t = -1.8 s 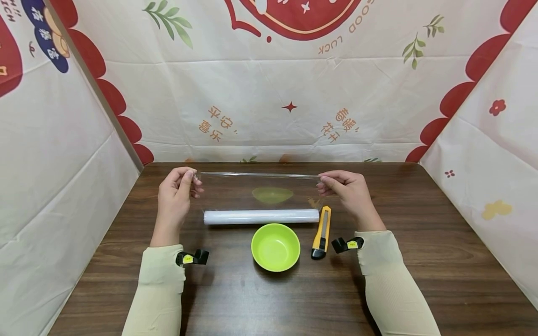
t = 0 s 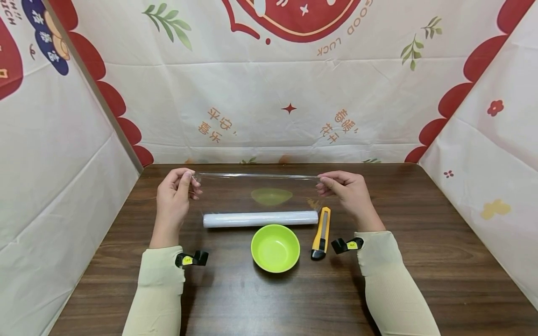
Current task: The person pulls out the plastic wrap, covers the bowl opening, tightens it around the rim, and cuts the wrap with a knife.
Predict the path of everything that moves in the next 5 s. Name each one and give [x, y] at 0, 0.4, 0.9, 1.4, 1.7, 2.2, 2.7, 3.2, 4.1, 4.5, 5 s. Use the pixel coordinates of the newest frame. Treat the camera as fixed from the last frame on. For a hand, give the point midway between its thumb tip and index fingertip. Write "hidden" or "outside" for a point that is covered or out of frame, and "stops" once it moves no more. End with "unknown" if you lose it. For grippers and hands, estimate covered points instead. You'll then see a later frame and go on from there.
green bowl: [275, 248] [275, 248] [275, 248] [275, 248] [275, 248] [275, 248] [275, 248] [275, 248] [275, 248] [274, 240] [267, 230]
left hand: [201, 173] [201, 173] [200, 173] [201, 173] [201, 173] [201, 173] [201, 173] [204, 174] [237, 271] [253, 248] [256, 230]

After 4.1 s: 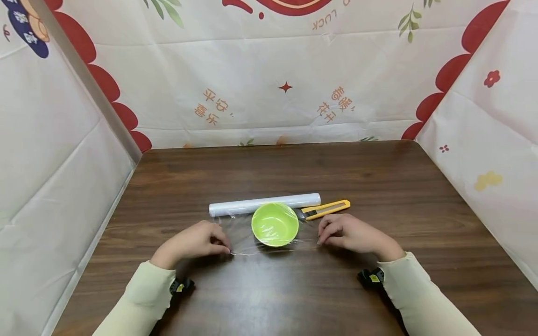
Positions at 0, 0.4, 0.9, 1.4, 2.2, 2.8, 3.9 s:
roll of clear plastic wrap: [265, 203] [265, 200] [264, 194] [263, 191] [268, 191] [255, 183] [255, 191]
green bowl: [275, 225] [274, 220] [267, 210] [262, 202] [263, 205] [249, 201] [253, 204]
left hand: [240, 251] [254, 229] [256, 212] [250, 197] [250, 199] [241, 199] [244, 202]
right hand: [330, 243] [307, 220] [295, 211] [291, 205] [289, 205] [278, 196] [282, 199]

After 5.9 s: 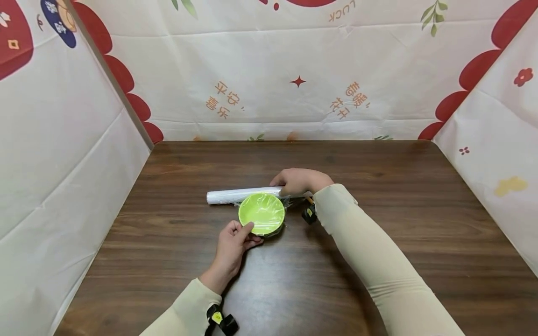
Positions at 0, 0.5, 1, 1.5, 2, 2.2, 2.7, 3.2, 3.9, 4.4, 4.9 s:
roll of clear plastic wrap: [260, 193] [266, 190] [281, 205] [297, 225] [295, 226] [294, 225] [293, 225] [296, 226] [297, 227] stops
left hand: [257, 229] [248, 227] [239, 214] [249, 205] [248, 197] [262, 193] [261, 194] [256, 197] [251, 197] stops
right hand: [282, 191] [286, 192] [299, 211] [304, 229] [297, 231] [296, 225] [294, 229] [299, 226] [299, 226] [300, 225] [303, 223]

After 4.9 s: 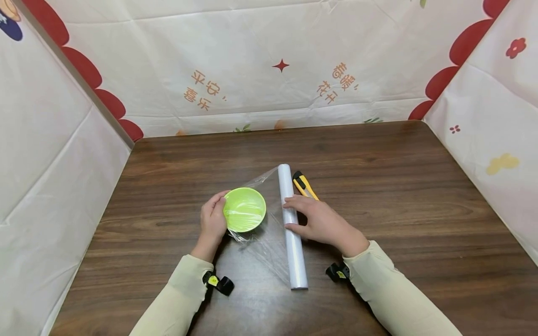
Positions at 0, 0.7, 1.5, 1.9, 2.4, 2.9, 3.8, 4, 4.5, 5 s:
roll of clear plastic wrap: [291, 221] [292, 221] [294, 219] [296, 219] [298, 219] [299, 218] stops
left hand: [235, 193] [232, 195] [230, 196] [229, 197] [227, 198] [225, 200] stops
right hand: [293, 217] [296, 220] [297, 220] [299, 220] [300, 221] [304, 219] [303, 219] [304, 219] [305, 219] [306, 203]

